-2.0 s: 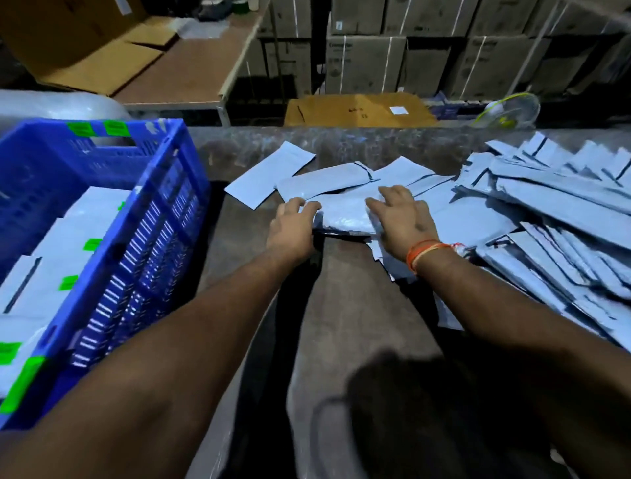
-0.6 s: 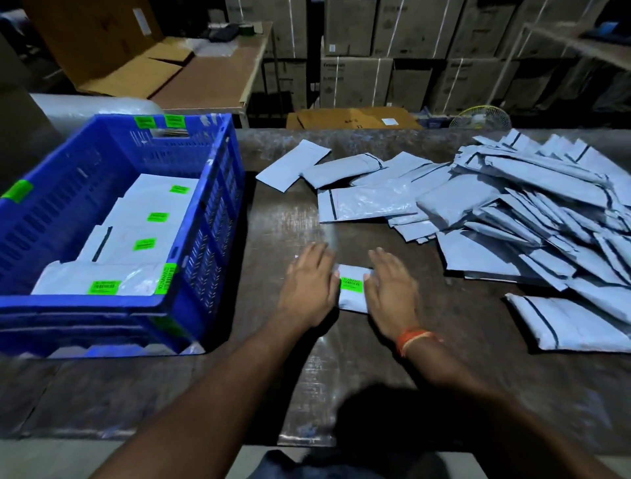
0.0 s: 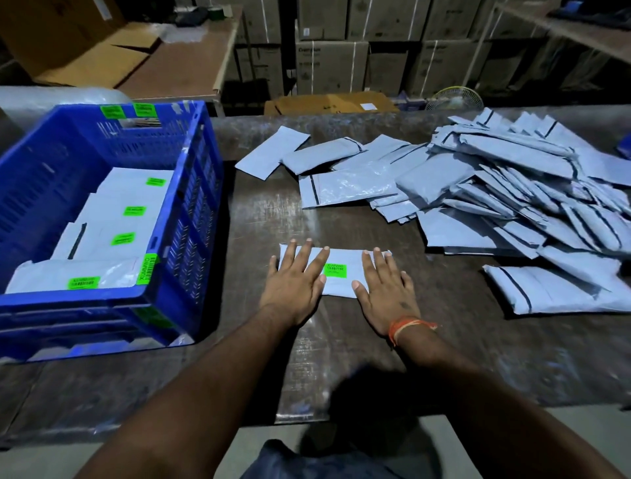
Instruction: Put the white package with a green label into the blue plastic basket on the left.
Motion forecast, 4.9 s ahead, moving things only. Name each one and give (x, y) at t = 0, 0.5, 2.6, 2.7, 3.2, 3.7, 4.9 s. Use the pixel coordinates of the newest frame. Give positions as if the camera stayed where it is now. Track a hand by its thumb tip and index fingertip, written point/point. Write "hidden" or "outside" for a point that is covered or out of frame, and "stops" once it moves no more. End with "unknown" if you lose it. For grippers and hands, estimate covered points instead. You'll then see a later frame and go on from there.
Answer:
white package with green label: (337, 272) (338, 270) (139, 171) (141, 172) (136, 175) stops
white package with green label: (348, 187) (348, 187) (348, 187) (348, 187) (348, 187) (348, 187) (335, 234)
left hand: (321, 276)/(322, 248) (305, 271)/(296, 252) (118, 176)/(124, 174) (120, 175)/(126, 174) (137, 123)/(142, 116) (254, 117)/(262, 111) (303, 229)/(296, 226)
right hand: (358, 281)/(369, 252) (367, 281)/(378, 256) (188, 164)/(199, 163) (186, 172)/(197, 170) (166, 123)/(161, 110) (311, 140)/(300, 132) (364, 229)/(358, 219)

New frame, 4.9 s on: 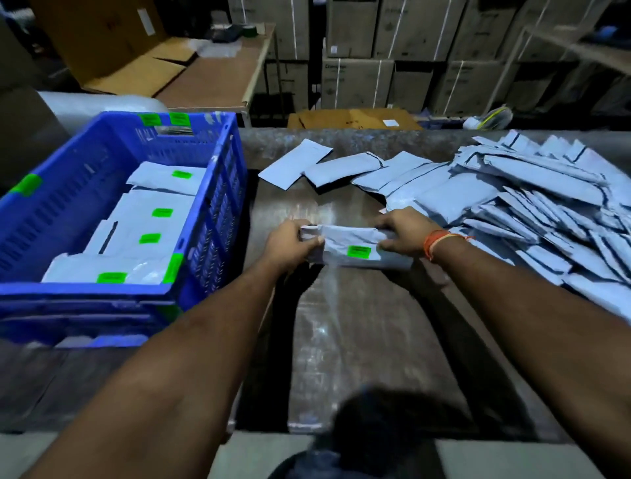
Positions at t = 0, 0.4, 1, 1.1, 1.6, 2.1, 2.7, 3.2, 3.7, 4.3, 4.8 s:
white package with green label: (353, 247) (343, 322) (343, 325) (346, 324) (349, 325) (345, 294) (155, 144) (152, 156) (165, 167) (170, 171) (170, 171)
left hand: (321, 240)/(315, 237) (291, 303)/(281, 284) (335, 328)/(331, 296) (331, 329)/(328, 297) (308, 325)/(302, 302) (296, 284)/(302, 278) (110, 144)/(112, 138) (126, 161)/(133, 154) (144, 166)/(148, 167) (221, 109)/(232, 106) (322, 170)/(319, 159)
right hand: (382, 244)/(377, 234) (388, 301)/(388, 272) (351, 333)/(354, 300) (359, 331)/(363, 299) (387, 330)/(396, 298) (389, 301)/(385, 278) (225, 149)/(213, 140) (195, 146)/(205, 147) (197, 168)/(208, 167) (271, 125)/(264, 119) (360, 173)/(353, 160)

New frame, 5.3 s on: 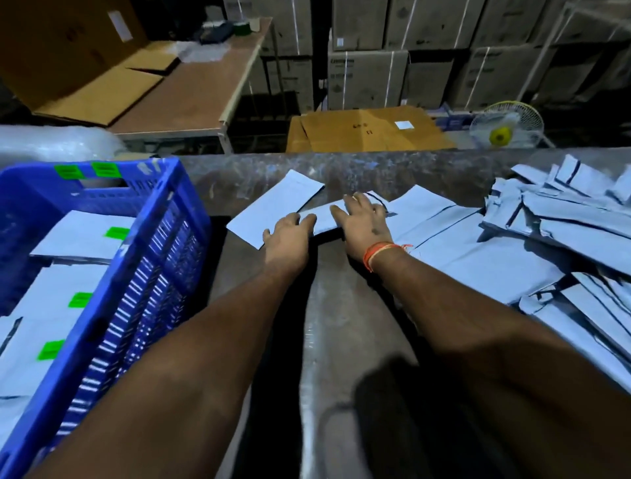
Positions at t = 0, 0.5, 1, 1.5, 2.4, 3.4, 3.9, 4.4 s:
white package with green label: (330, 215) (306, 255) (330, 397) (334, 422) (339, 418) (95, 264) (54, 264) (91, 290)
left hand: (300, 244)/(311, 222) (273, 263)/(270, 264) (260, 395)/(250, 391) outside/(301, 436) (269, 448)/(268, 418) outside outside/(6, 257) (34, 285)/(53, 273)
right hand: (354, 233)/(336, 208) (344, 261)/(334, 252) (348, 396)/(345, 387) outside/(330, 432) (405, 458)/(407, 408) (137, 290)/(138, 260) (65, 258)/(78, 246) (100, 276)/(116, 268)

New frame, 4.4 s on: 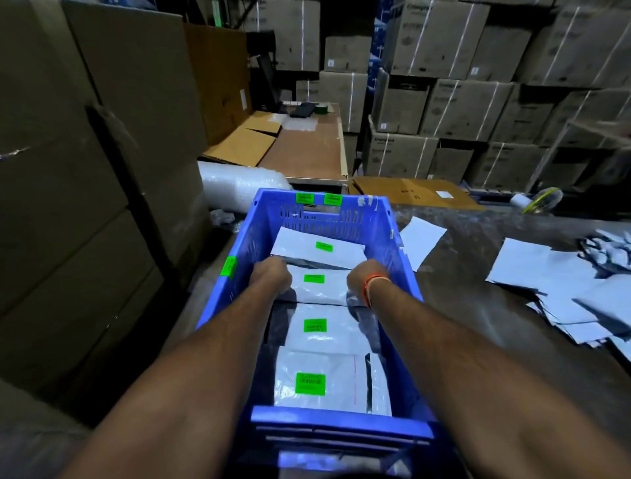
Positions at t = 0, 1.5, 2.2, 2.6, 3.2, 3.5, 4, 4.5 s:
white package with green label: (419, 241) (421, 238) (450, 256) (501, 313) (544, 437) (555, 442) (559, 442) (560, 441)
left hand: (282, 276)/(283, 271) (444, 269)/(425, 252) (440, 272)/(435, 270) (479, 306)/(471, 321) (507, 410)/(494, 391) (552, 459)/(520, 410) (553, 446)/(528, 397) (534, 443)/(501, 411)
right hand: (353, 271)/(350, 268) (474, 259)/(463, 252) (485, 273)/(471, 262) (545, 322)/(521, 295) (587, 421)/(571, 390) (583, 454)/(555, 407) (590, 434)/(578, 394) (621, 461)/(628, 439)

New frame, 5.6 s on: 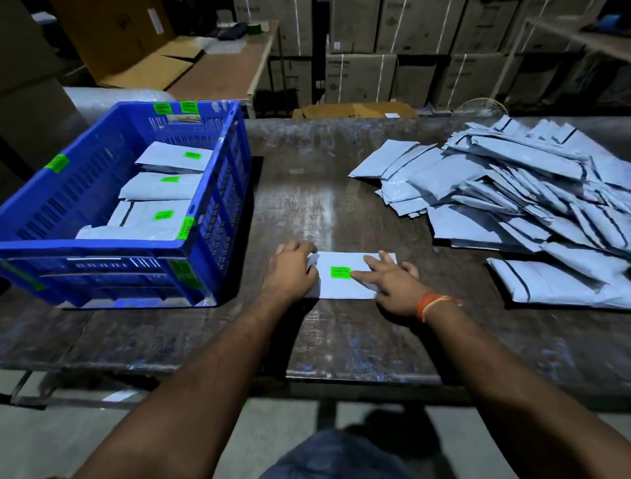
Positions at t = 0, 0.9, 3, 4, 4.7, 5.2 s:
white package with green label: (345, 275) (343, 275) (158, 215) (145, 214) stops
white package with green label and black stripe: (382, 158) (382, 158) (382, 158) (382, 158) (386, 152) (345, 132)
white package with green label: (405, 162) (405, 162) (405, 162) (405, 162) (405, 162) (356, 153)
left hand: (311, 268)/(312, 255) (299, 274)/(289, 257) (122, 210)/(127, 212) (318, 138)/(320, 134) (356, 190)/(356, 185) (332, 172)/(310, 175)
right hand: (379, 296)/(353, 273) (385, 277)/(393, 256) (197, 201)/(208, 199) (353, 150)/(356, 157) (382, 172)/(377, 167) (374, 133)/(371, 130)

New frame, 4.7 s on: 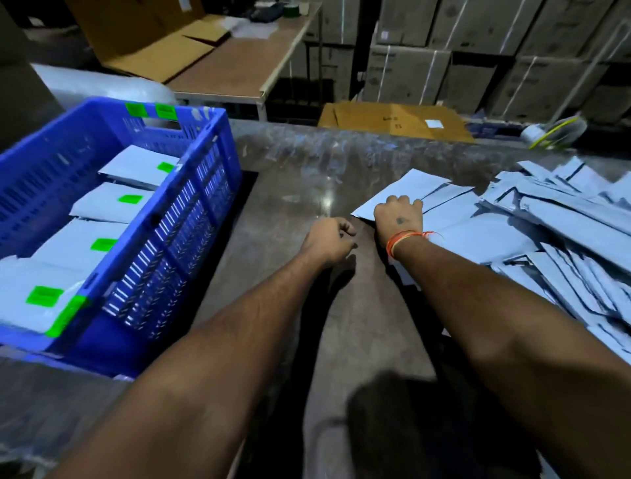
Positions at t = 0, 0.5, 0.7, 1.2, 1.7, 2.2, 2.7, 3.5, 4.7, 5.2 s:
white package with green label and black stripe: (402, 193) (338, 175) (322, 201) (329, 281) (344, 303) stops
white package with green label: (439, 198) (359, 195) (343, 221) (348, 291) (341, 390) (329, 410) (327, 408) (327, 407) (339, 400) (338, 369)
left hand: (351, 244)/(353, 236) (319, 222)/(295, 216) (298, 232)/(272, 225) (291, 304)/(275, 284) (257, 415)/(265, 375) outside/(306, 417) (293, 478)/(296, 411) outside/(299, 413) (271, 451)/(270, 437) (271, 439)/(271, 411)
right hand: (392, 220)/(387, 212) (375, 187)/(374, 180) (374, 221)/(366, 225) (388, 312)/(395, 321) (396, 447)/(391, 424) outside/(337, 423) outside/(363, 430) outside/(341, 417) (391, 468)/(380, 460) (403, 460)/(402, 436)

